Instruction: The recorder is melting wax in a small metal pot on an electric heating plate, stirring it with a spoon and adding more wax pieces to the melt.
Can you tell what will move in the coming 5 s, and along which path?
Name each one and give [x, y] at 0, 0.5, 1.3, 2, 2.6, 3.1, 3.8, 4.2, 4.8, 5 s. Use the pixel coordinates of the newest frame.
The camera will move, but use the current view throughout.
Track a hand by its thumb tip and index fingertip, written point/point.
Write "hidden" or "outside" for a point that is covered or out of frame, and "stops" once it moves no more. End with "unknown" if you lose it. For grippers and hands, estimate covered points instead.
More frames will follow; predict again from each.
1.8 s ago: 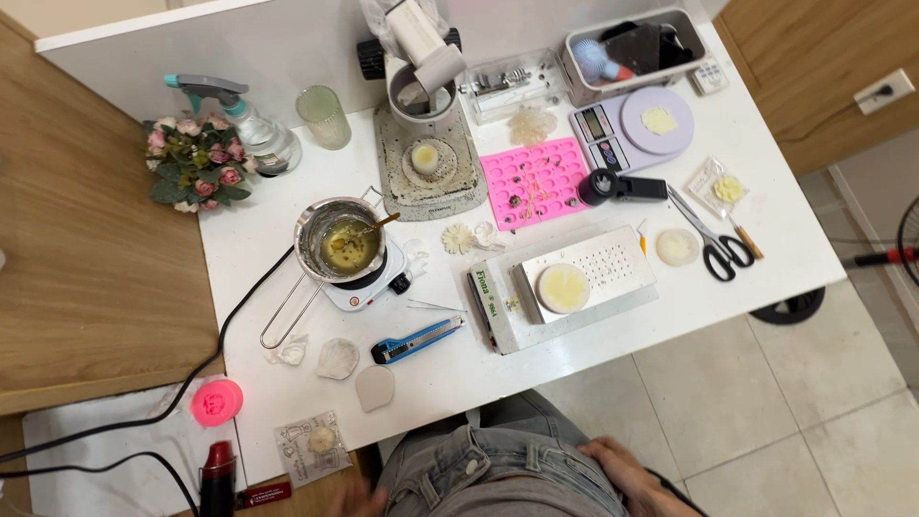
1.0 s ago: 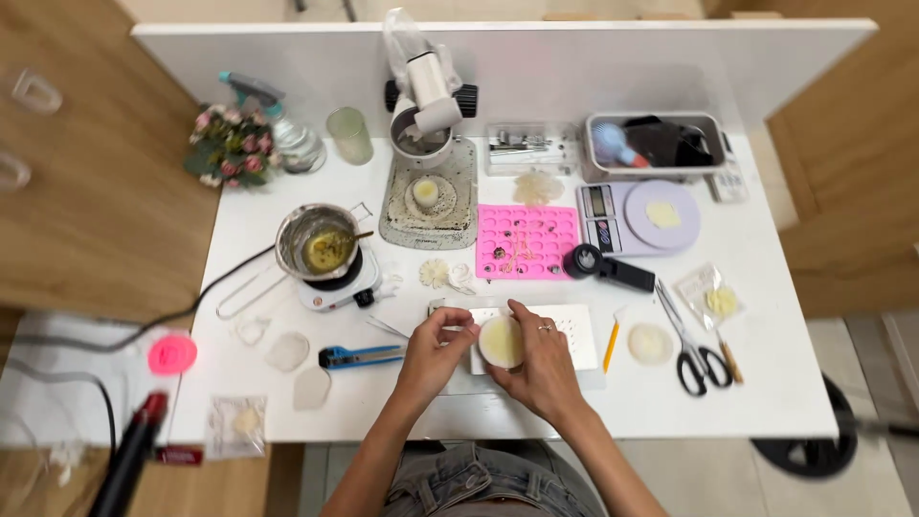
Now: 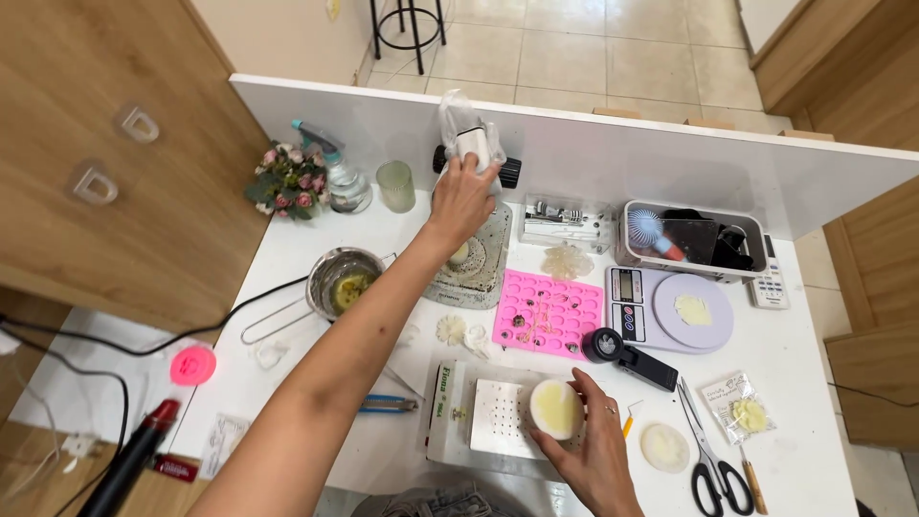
left hand: [487, 201]/[497, 165] [467, 185]/[461, 159] [468, 191]/[462, 152] [463, 193]/[457, 151] [469, 200]/[459, 148] [472, 196]/[457, 146] [472, 204]/[464, 158] [467, 204]/[463, 155] [467, 206]/[453, 149] [467, 205]/[450, 150]

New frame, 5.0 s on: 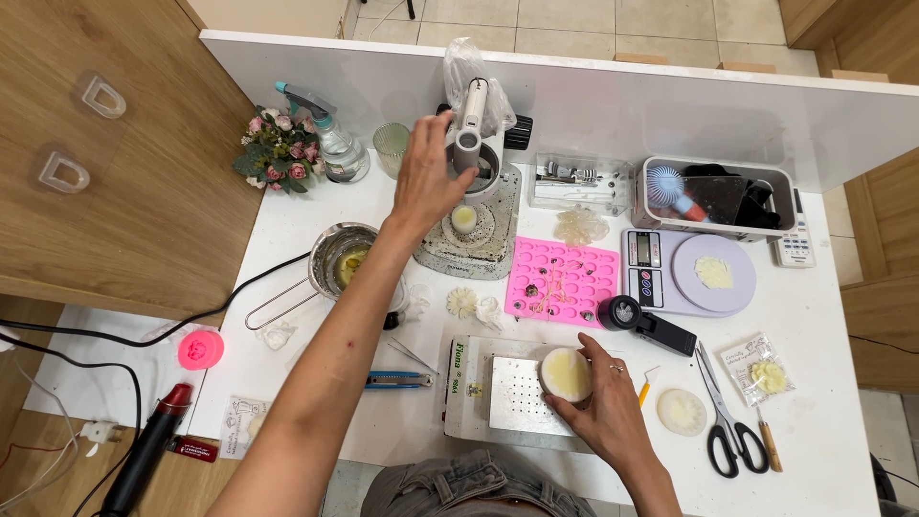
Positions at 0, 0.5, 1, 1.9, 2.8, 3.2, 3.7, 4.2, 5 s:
round white silicone flower mold: [566, 373] [561, 352] [546, 390] [538, 410] [560, 371] [550, 368] [550, 377] [545, 370] [535, 340]
pale yellow wax flower: [567, 372] [561, 350] [546, 390] [537, 410] [559, 371] [550, 366] [550, 377] [544, 368] [525, 334]
left hand: [474, 175]/[453, 114] [536, 333]/[549, 339] [533, 358]/[540, 367] [532, 374]/[543, 378] [528, 353]/[544, 362] [517, 331]/[540, 343] [523, 337]/[543, 349] [518, 327]/[543, 339] [508, 308]/[539, 292]
right hand: [549, 402]/[584, 334] [543, 385]/[599, 312] [578, 376]/[565, 370] [569, 401]/[556, 389] [602, 360]/[578, 342] [595, 361]/[562, 339] [584, 352]/[552, 338] [586, 347]/[555, 336] [539, 352]/[546, 331]

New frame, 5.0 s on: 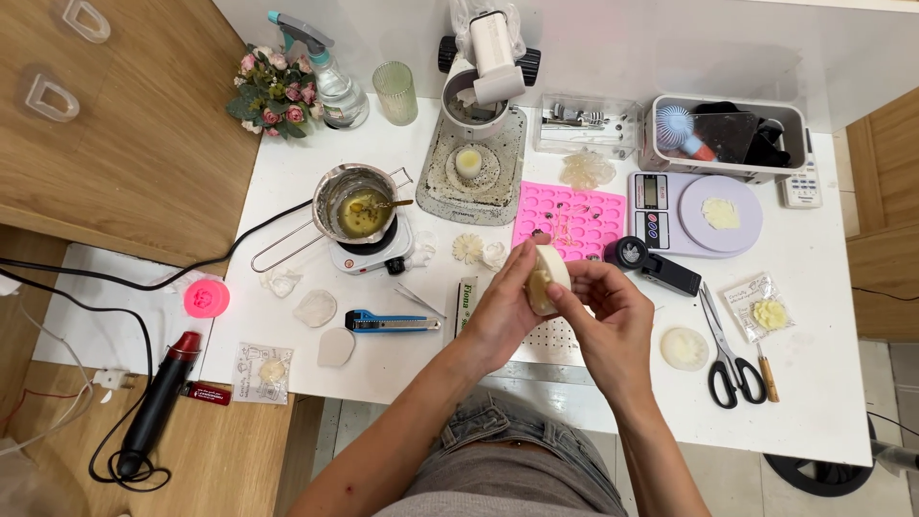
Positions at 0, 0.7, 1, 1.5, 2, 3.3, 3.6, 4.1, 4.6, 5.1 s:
round white silicone flower mold: [547, 280] [524, 245] [446, 216] [354, 182] [349, 188] [369, 190] [398, 195] [372, 196] [363, 191] [539, 311]
pale yellow wax flower: [536, 274] [518, 244] [443, 216] [351, 180] [345, 184] [369, 190] [368, 193] [366, 197] [359, 195] [539, 313]
left hand: [521, 247]/[549, 236] [525, 246]/[518, 208] [477, 244]/[424, 178] [371, 194]/[345, 158] [334, 190]/[336, 184] [345, 186]/[373, 192] [344, 187]/[363, 197] [338, 195]/[362, 201] [347, 202]/[361, 196] [316, 204]/[321, 200]
right hand: [552, 289]/[559, 270] [554, 260]/[577, 242] [487, 218]/[505, 200] [389, 180]/[413, 161] [383, 176]/[403, 164] [402, 176]/[400, 163] [415, 177]/[410, 172] [401, 181]/[398, 169] [400, 184]/[401, 158] [576, 298]/[574, 279]

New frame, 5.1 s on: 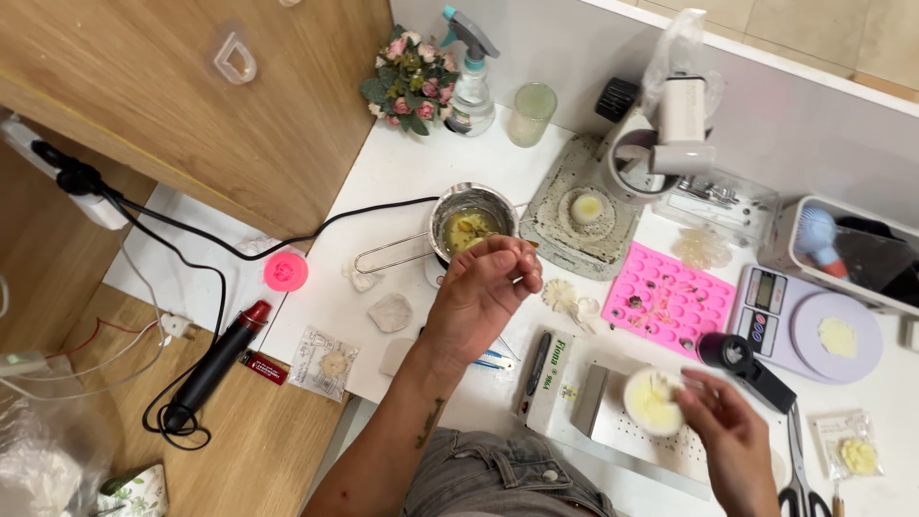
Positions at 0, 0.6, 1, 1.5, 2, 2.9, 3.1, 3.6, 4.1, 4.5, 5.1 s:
round white silicone flower mold: [653, 402] [688, 463] stops
pale yellow wax flower: [653, 405] [684, 468] stops
yellow-handled craft blade tool: hidden hidden [711, 444] [711, 444] [738, 431] outside outside outside outside outside outside
left hand: [505, 257]/[511, 254] [557, 357]/[563, 353] [521, 371]/[520, 371] [600, 415]/[601, 416] [694, 455]/[700, 456] outside outside outside outside outside outside
right hand: [691, 397]/[689, 373] [746, 459]/[749, 453] [786, 466]/[782, 464] [788, 458]/[793, 470] [716, 434]/[753, 422] outside/[886, 500] outside outside outside outside outside/[879, 514]

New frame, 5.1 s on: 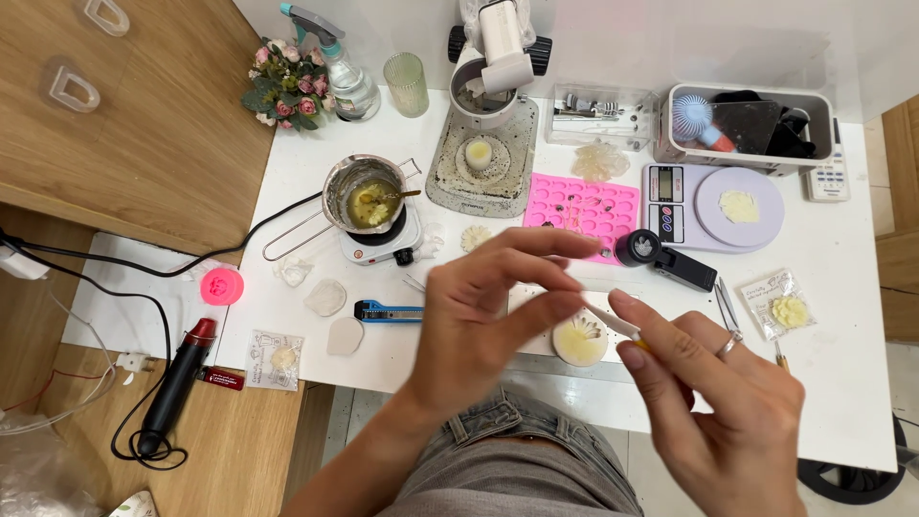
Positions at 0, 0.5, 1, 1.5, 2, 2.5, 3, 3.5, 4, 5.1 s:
round white silicone flower mold: [580, 337] [580, 337] [571, 335] [453, 213] [364, 167] [312, 118] [333, 148] [333, 149] [339, 160] [339, 168]
pale yellow wax flower: [576, 342] [576, 342] [570, 338] [451, 216] [364, 171] [356, 168] [349, 165] [343, 163] [347, 161] [370, 203]
yellow-handled craft blade tool: [635, 336] [664, 314] [655, 301] stops
left hand: [573, 307]/[572, 296] [370, 474]/[379, 478] [369, 344]/[378, 333] [453, 235]/[470, 217] [360, 183]/[364, 159] [316, 143]/[328, 110] [344, 186]/[355, 179] [327, 170]/[343, 146] [344, 184]/[351, 171] [321, 179]/[336, 165]
right hand: [633, 343]/[629, 290] [670, 337]/[678, 305] [564, 368]/[588, 297] [473, 254]/[513, 169] [417, 163]/[401, 165] [375, 150]/[353, 129] [380, 171]/[363, 157] [376, 151]/[358, 141] [370, 181]/[323, 156] [416, 181]/[413, 174]

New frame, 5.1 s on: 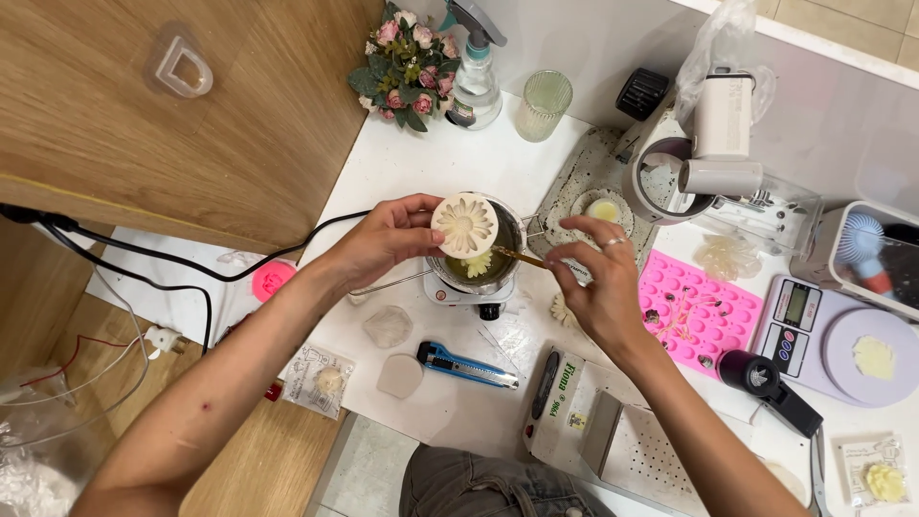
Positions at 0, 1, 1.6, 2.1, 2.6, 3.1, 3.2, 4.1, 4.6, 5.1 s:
round white silicone flower mold: [464, 225] [681, 465] stops
pale yellow wax flower: [477, 263] [477, 263] [477, 263] [477, 263] [477, 263] [477, 263] [477, 263] [473, 234] [653, 364] [725, 419]
small metal pot with wire handle: [474, 251] [474, 251] [474, 251] [474, 251] [474, 251] [474, 251] [474, 251] [467, 239] [656, 358] [733, 421]
gold metal spoon: [520, 257] [515, 245] [515, 245] [515, 245] [515, 245] [515, 245] [515, 245] [517, 260] [700, 399] [771, 454]
crumpled white tissue: [602, 329] [602, 329] [602, 329] [717, 410] [628, 461] [516, 377] [435, 312] [368, 171] stops
left hand: [440, 235]/[455, 212] [607, 448]/[606, 414] [561, 341]/[590, 324] [696, 417]/[690, 409] [625, 498]/[628, 476] [486, 409]/[491, 397] [401, 345]/[400, 350] [411, 255]/[401, 290] [554, 350]/[515, 376] [639, 412]/[590, 403]
right hand: [552, 266]/[553, 260] outside outside/[778, 512] [734, 514]/[801, 443] [662, 482]/[645, 470] [531, 399]/[550, 367] [522, 330]/[558, 287] [547, 277]/[548, 279] [767, 454]/[766, 442] outside/[850, 513]

